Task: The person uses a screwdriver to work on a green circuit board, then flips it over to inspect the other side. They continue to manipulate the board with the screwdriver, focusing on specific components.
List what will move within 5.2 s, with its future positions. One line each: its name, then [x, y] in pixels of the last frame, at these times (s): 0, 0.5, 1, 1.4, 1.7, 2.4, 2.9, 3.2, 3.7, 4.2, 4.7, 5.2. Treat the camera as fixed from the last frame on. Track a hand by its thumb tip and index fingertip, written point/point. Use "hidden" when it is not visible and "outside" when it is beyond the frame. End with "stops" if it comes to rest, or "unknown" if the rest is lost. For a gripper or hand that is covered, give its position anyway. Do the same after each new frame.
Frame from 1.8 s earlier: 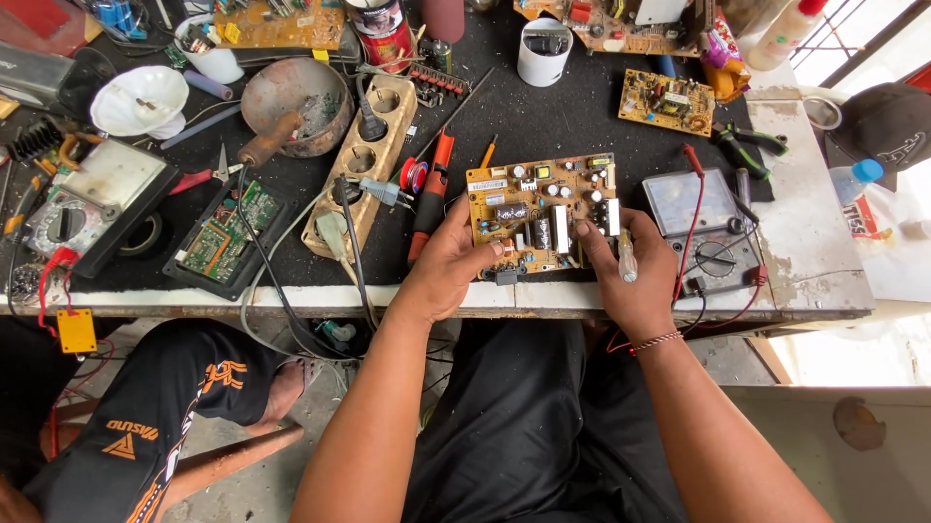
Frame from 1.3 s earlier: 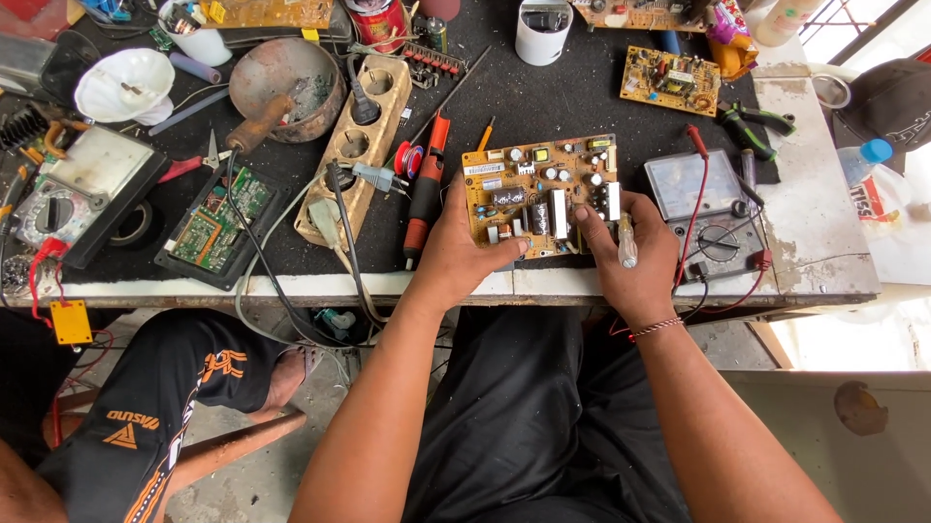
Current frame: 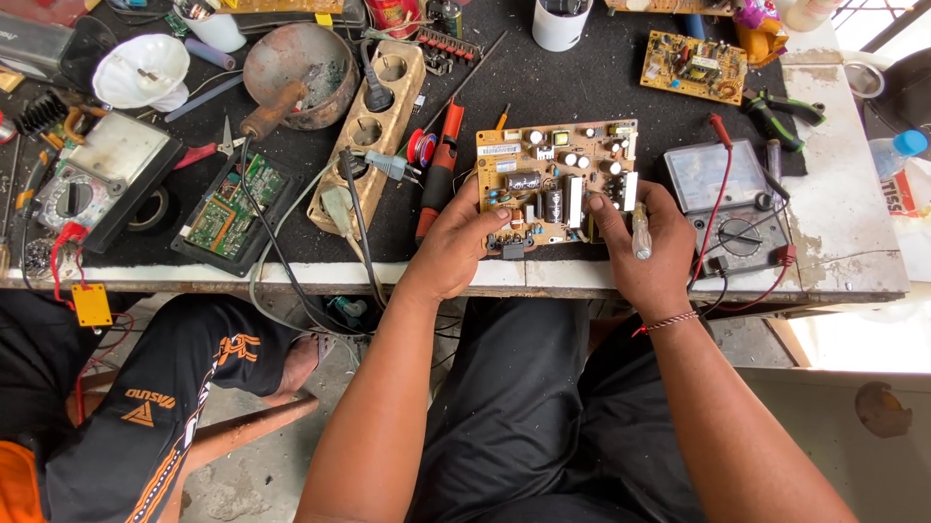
left hand: [508, 210]/[506, 160] [515, 211]/[496, 154] [512, 206]/[500, 150] [513, 209]/[493, 160] [518, 212]/[503, 149] [521, 211]/[510, 165] [516, 204]/[516, 169] [517, 197]/[517, 172] [523, 200]/[518, 176] [524, 200]/[517, 174] [527, 201]/[516, 175] [531, 202]/[517, 176]

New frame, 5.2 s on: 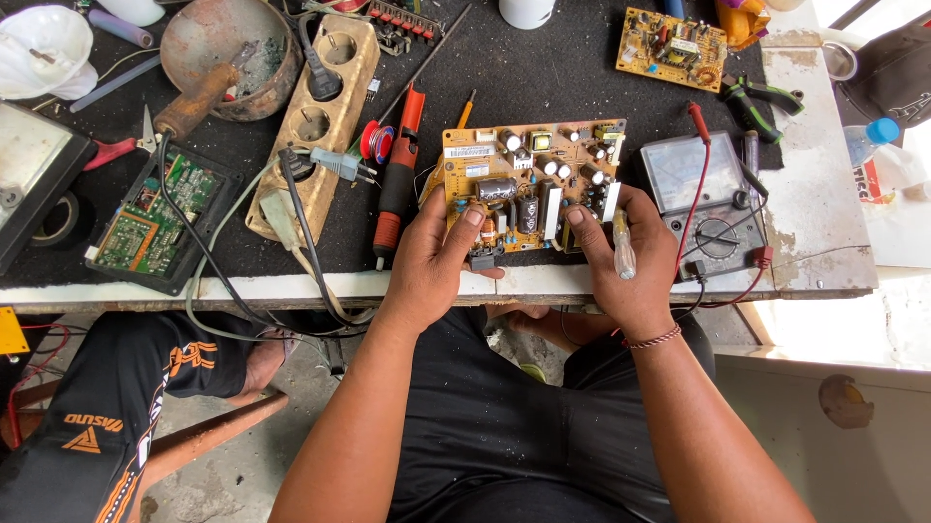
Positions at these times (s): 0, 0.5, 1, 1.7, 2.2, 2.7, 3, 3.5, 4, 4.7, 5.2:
left hand: [500, 214]/[485, 178] [502, 215]/[483, 177] [502, 212]/[478, 172] [482, 198]/[461, 171] [469, 194]/[478, 183] [510, 211]/[476, 186] [520, 215]/[458, 178] [522, 229]/[446, 170] [502, 236]/[438, 157] [515, 244]/[440, 149] [511, 243]/[441, 155]
right hand: [574, 209]/[596, 199] [575, 209]/[597, 199] [574, 209]/[596, 199] [571, 213]/[596, 202] [572, 214]/[596, 207] [571, 213]/[595, 207] [560, 220]/[594, 204] [550, 230]/[594, 198] [540, 241]/[593, 197] stops

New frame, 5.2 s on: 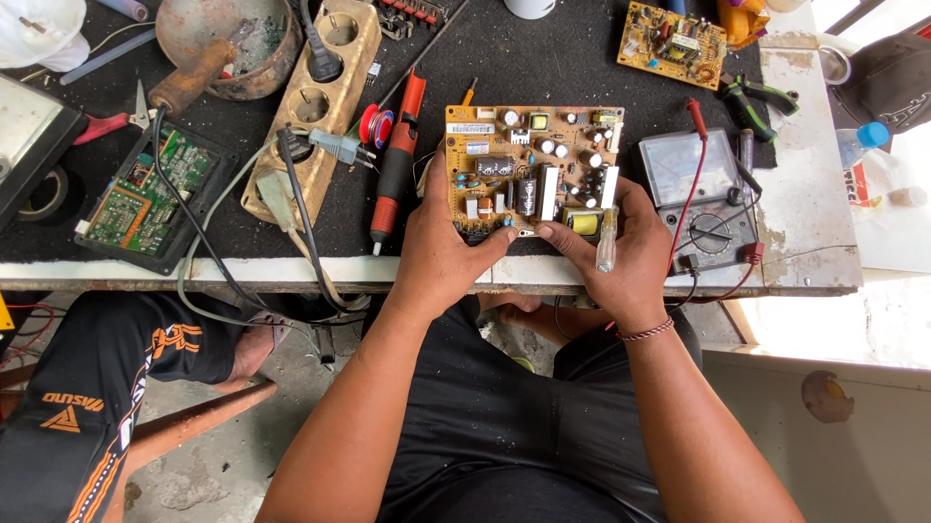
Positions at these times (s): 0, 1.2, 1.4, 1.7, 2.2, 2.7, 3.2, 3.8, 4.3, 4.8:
left hand: [512, 231]/[444, 140] [512, 231]/[446, 142] [512, 231]/[445, 143] [510, 230]/[445, 144] [509, 213]/[444, 145] [521, 218]/[451, 143] [520, 212]/[450, 148] [516, 204]/[464, 169] [519, 203]/[462, 175] [535, 221]/[450, 155]

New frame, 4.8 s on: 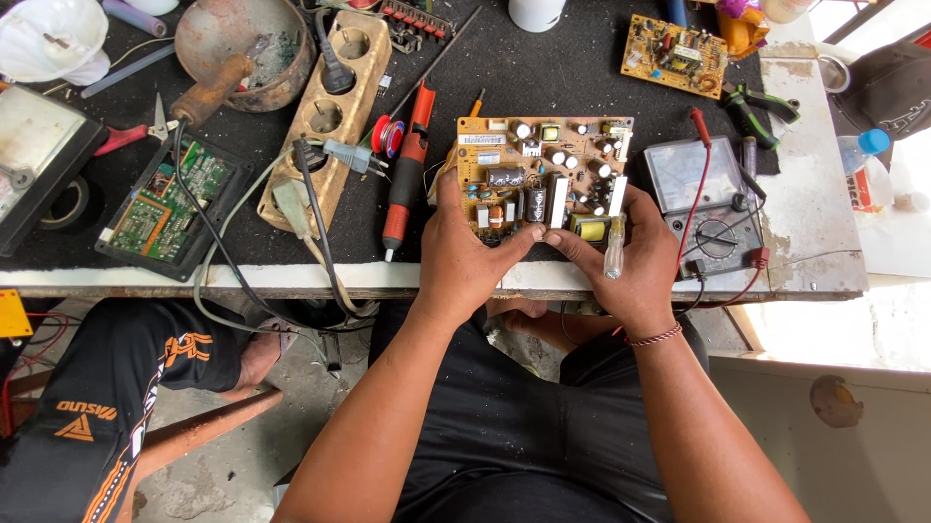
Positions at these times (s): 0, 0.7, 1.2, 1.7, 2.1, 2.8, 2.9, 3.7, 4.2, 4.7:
tan power supply circuit board: [543, 180] [543, 182] [543, 182] [532, 186] [523, 198] stops
clear-handled tester screwdriver: [615, 247] [615, 249] [616, 249] [632, 243] [638, 245] [559, 306] [557, 305] [542, 292] [536, 279] [539, 286]
left hand: [546, 227]/[461, 164] [537, 229]/[463, 168] [538, 229]/[457, 169] [509, 200]/[479, 167] [514, 200]/[471, 162] [517, 208]/[452, 143] [517, 208]/[452, 143] [517, 209]/[493, 160] [520, 217]/[490, 164] [521, 217]/[493, 164]
right hand: [550, 235]/[608, 191] [550, 235]/[608, 190] [549, 236]/[607, 191] [592, 220]/[624, 167] [648, 241]/[647, 177] [547, 314]/[558, 277] [542, 310]/[551, 276] [531, 314]/[534, 275] [532, 304]/[523, 274] [529, 301]/[516, 275]

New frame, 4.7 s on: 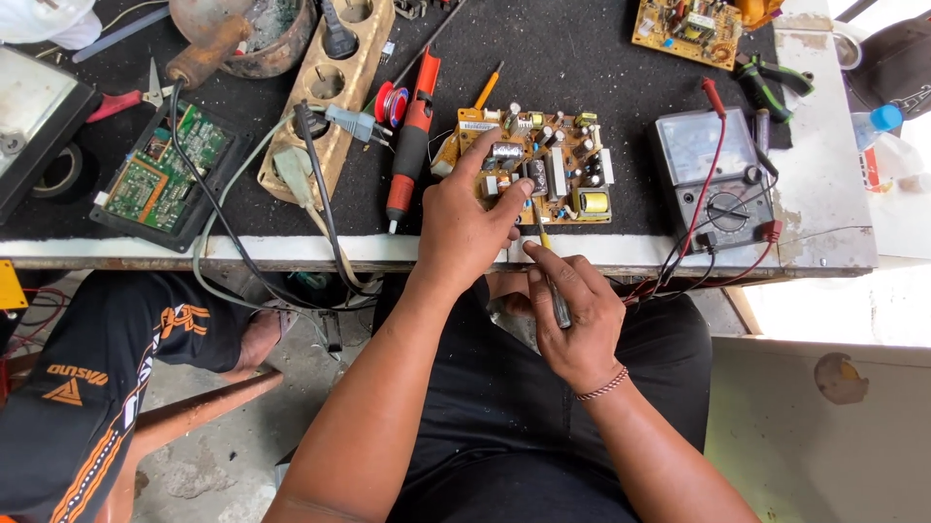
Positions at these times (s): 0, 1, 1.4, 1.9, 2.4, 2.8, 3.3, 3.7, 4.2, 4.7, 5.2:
right hand: [536, 270]/[523, 243] [548, 275]/[538, 249] [521, 281]/[528, 238] [552, 269]/[575, 233] [539, 269]/[556, 241] [535, 269]/[554, 240] [524, 266]/[545, 237] [520, 269]/[541, 240] [510, 272]/[540, 242] [557, 282]/[571, 247] [562, 274]/[564, 245]

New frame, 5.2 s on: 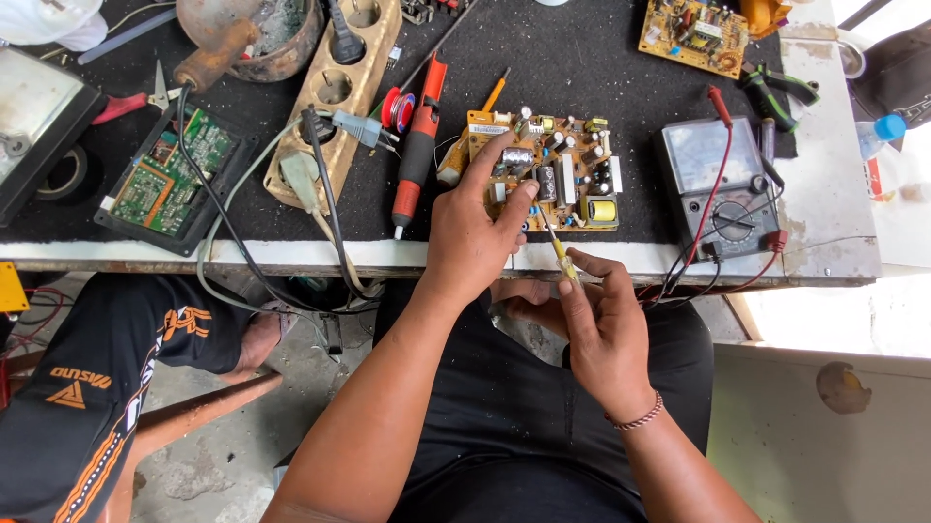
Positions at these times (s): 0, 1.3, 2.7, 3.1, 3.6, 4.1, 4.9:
clear-handled tester screwdriver: [561, 256] [547, 243] [548, 244] [549, 245] [551, 247] [561, 245] [561, 246]
left hand: [534, 188]/[513, 133] [517, 178]/[512, 140] [520, 183]/[510, 141] [521, 187]/[508, 142] [525, 190]/[508, 144] [554, 199]/[508, 140] [536, 204]/[508, 133]
right hand: [566, 283]/[569, 253] [535, 256]/[542, 231] [540, 255]/[546, 232] [540, 258]/[545, 233] [547, 255]/[547, 228] stops

